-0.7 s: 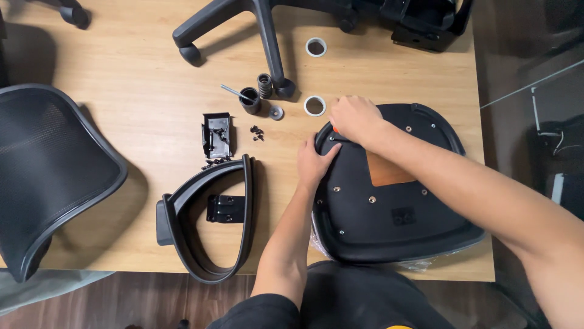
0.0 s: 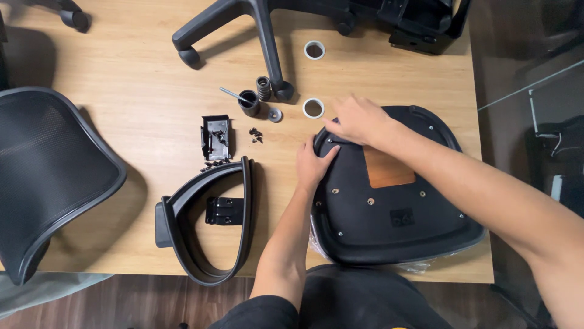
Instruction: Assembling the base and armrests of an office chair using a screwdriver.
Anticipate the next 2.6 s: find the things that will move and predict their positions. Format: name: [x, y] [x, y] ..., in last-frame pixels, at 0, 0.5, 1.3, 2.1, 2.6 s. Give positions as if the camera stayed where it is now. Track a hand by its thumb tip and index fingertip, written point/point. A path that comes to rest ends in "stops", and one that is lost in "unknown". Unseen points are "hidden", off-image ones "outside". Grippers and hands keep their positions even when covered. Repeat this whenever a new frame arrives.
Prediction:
right hand: [327, 126]/[330, 107] [332, 121]/[343, 113] [335, 111]/[348, 116] [328, 124]/[333, 112] [339, 125]/[347, 115]

